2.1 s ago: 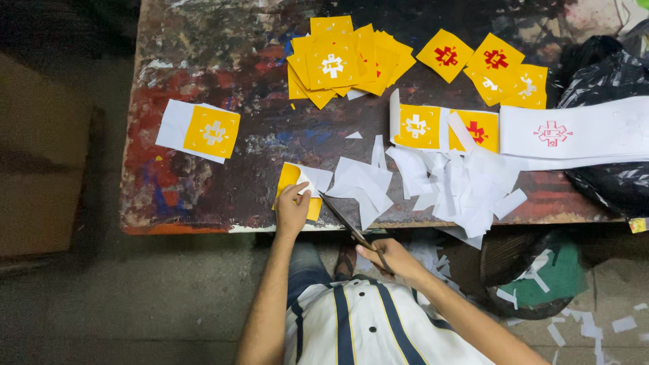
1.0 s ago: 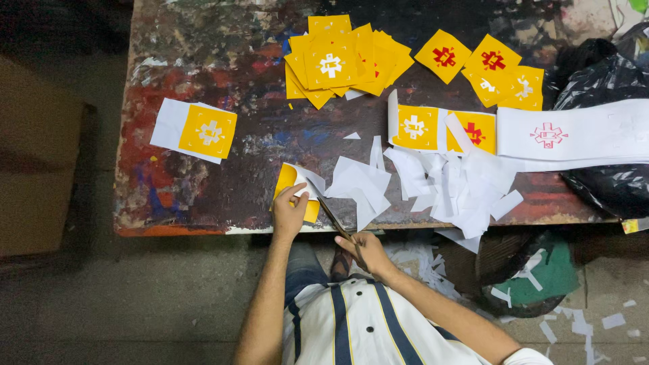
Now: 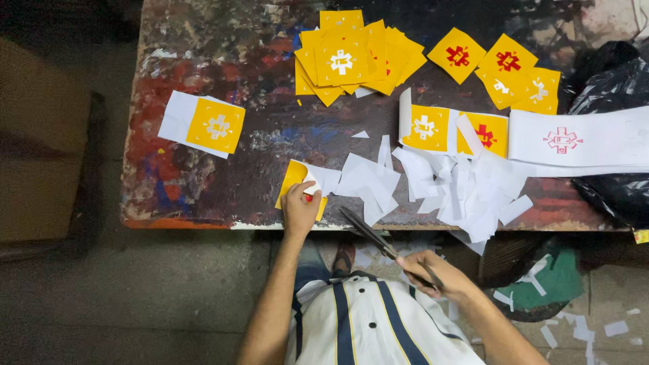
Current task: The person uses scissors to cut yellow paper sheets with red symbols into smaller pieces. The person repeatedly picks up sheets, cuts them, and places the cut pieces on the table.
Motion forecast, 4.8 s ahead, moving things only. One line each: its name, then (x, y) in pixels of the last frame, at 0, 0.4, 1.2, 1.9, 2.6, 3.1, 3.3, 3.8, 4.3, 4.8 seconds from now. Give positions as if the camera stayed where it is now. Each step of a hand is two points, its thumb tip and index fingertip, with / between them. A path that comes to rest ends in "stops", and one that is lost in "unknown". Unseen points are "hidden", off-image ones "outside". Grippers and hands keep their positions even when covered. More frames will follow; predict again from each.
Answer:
large metal scissors: (386, 248) (361, 226) (355, 229) (346, 226) (344, 222) (338, 215) (338, 212) (400, 195) (385, 223) (389, 225)
yellow sheet with red symbol: (304, 191) (303, 190) (304, 190) (304, 190) (304, 190) (304, 189) (304, 190) (300, 189) (301, 190) (334, 192)
small bunch of white paper offcuts: (369, 184) (369, 184) (369, 184) (369, 184) (369, 184) (369, 184) (369, 184) (425, 173) (417, 172) (417, 172)
left hand: (321, 193)/(314, 184) (324, 196)/(313, 182) (316, 193)/(313, 180) (316, 193)/(313, 181) (316, 194)/(313, 181) (316, 193)/(313, 181) (316, 194)/(314, 182) (324, 195)/(317, 196) (315, 169)/(297, 172) (359, 192)/(350, 191)
right hand: (399, 258)/(417, 280) (370, 230)/(385, 253) (357, 235)/(374, 257) (349, 230)/(361, 253) (345, 232)/(359, 252) (339, 223)/(353, 244) (339, 220)/(353, 242) (396, 203)/(396, 223) (387, 233)/(398, 254) (393, 237)/(398, 258)

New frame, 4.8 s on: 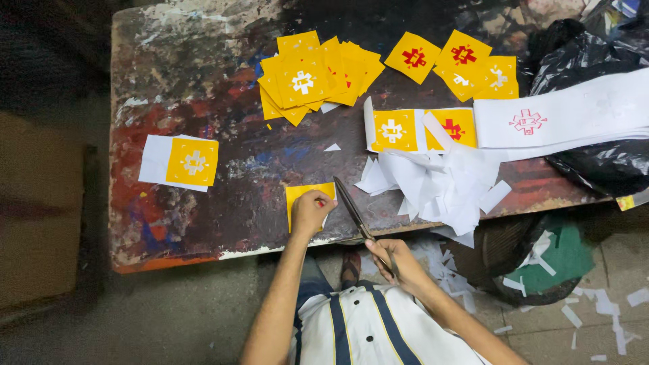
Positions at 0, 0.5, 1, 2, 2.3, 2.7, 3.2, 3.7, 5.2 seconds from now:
large metal scissors: (365, 231) (361, 240) (369, 246) (353, 237) (353, 237) (347, 223) (389, 216) (387, 232) (365, 245)
left hand: (334, 202)/(326, 203) (322, 203)/(317, 190) (320, 200)/(317, 194) (322, 198)/(320, 191) (322, 198)/(320, 191) (322, 198)/(320, 191) (320, 210)/(327, 189) (345, 201)/(317, 190) (326, 207)/(319, 191)
right hand: (371, 242)/(379, 263) (361, 248)/(373, 269) (371, 259)/(383, 280) (351, 246)/(365, 266) (351, 247)/(367, 267) (344, 232)/(362, 252) (387, 229)/(395, 250) (387, 246)/(398, 266) (370, 262)/(388, 281)

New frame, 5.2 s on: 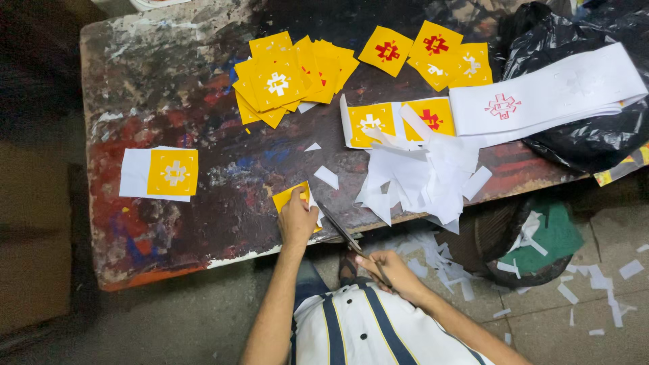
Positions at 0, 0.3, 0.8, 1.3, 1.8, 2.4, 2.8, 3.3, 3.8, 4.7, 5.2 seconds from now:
large metal scissors: (352, 242) (351, 245) (364, 244) (347, 241) (341, 233) (387, 231) (390, 237) (418, 241) (413, 246) (393, 248) (391, 247)
yellow sheet with red symbol: (298, 210) (293, 213) (299, 209) (297, 209) (298, 209) (269, 171) (249, 53) (261, 71) stops
yellow sheet with white symbol and white backing: (172, 172) (172, 172) (172, 172) (172, 172) (172, 172) (172, 172) (172, 172) (172, 172) (172, 172) (308, 213) (322, 217)
heap of white paper scraps: (426, 176) (426, 176) (426, 176) (426, 176) (426, 176) (426, 176) (426, 176) (426, 176) (450, 184) stops
left hand: (311, 208)/(303, 192) (305, 211)/(298, 193) (305, 201)/(298, 190) (304, 201)/(297, 189) (304, 201)/(297, 190) (241, 179)/(245, 174) (258, 63)/(257, 56) (349, 168)/(328, 144) (384, 224)/(381, 222) (285, 229)/(307, 203) (312, 214)/(312, 192)
right hand: (358, 259)/(377, 276) (356, 260)/(375, 276) (365, 260)/(382, 276) (347, 254)/(367, 268) (342, 246)/(362, 262) (392, 247)/(401, 264) (396, 256)/(407, 275) (423, 262)/(430, 283) (421, 267)/(427, 286) (399, 269)/(408, 284) (397, 270)/(406, 287)

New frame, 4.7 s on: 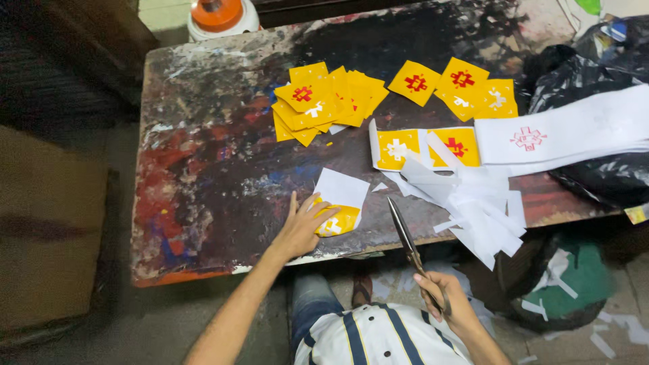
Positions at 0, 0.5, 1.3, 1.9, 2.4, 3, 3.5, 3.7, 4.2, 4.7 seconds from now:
large metal scissors: (414, 257) (412, 256) (385, 249) (394, 241) (383, 256) (370, 245) (370, 248) (368, 243) (362, 232) (358, 223)
yellow sheet with white symbol and white backing: (335, 217) (347, 225) (324, 217) (322, 208) (329, 200) stops
left hand: (313, 230)/(336, 206) (338, 220)/(339, 200) (351, 210)/(339, 203) (337, 205)/(333, 201) (341, 198)/(339, 192) stops
right hand: (419, 277)/(427, 294) (417, 278)/(425, 296) (389, 263)/(402, 281) (395, 256)/(406, 274) (385, 272)/(397, 292) (368, 255)/(382, 276) (367, 258)/(383, 278) (365, 254)/(381, 274) (359, 243)/(374, 262) (354, 228)/(369, 250)

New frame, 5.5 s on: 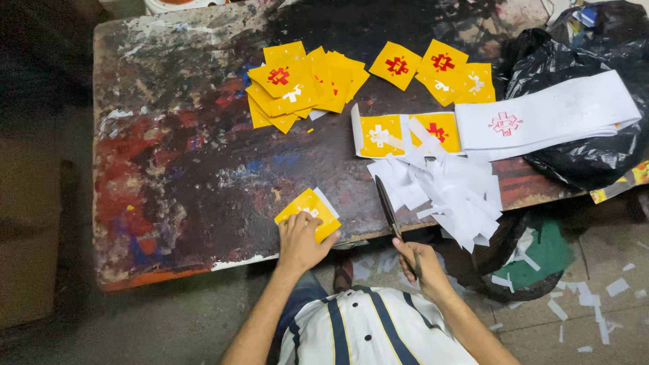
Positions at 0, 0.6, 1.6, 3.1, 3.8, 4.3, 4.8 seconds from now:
large metal scissors: (396, 229) (385, 239) (370, 244) (353, 231) (350, 224) (347, 222) (344, 218)
yellow sheet with white symbol and white backing: (308, 218) (310, 214) (312, 194) stops
left hand: (333, 234)/(319, 223) (324, 205)/(313, 201) (328, 190)/(325, 184) (325, 191)/(324, 185) stops
right hand: (397, 241)/(406, 262) (387, 253)/(399, 271) (371, 258)/(384, 278) (350, 239)/(365, 260) (347, 235)/(363, 254) (344, 230)/(360, 251) (343, 227)/(358, 245)

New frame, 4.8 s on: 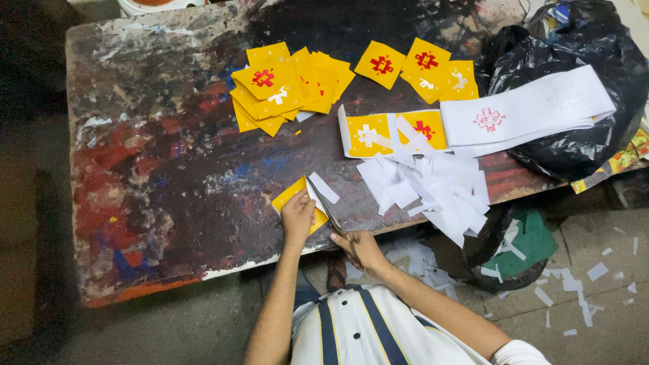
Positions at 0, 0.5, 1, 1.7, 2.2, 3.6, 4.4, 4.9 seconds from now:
large metal scissors: (336, 225) (403, 221) (384, 238) (383, 239) (366, 245) (366, 248) (346, 240) (347, 240)
yellow sheet with white symbol and white backing: (300, 206) (272, 194) (284, 215) (290, 213) (288, 212) (297, 203) stops
left hand: (313, 201)/(309, 189) (264, 201)/(268, 189) (300, 205)/(281, 202) (320, 219)/(309, 209) (308, 209)/(293, 201) (314, 199)/(309, 196) (315, 202)/(312, 190) (314, 203)/(311, 191)
right hand: (334, 234)/(351, 252) (403, 235)/(412, 255) (384, 250)/(397, 266) (382, 253)/(396, 268) (368, 258)/(382, 273) (369, 261)/(384, 278) (346, 249)/(364, 268) (346, 252)/(364, 268)

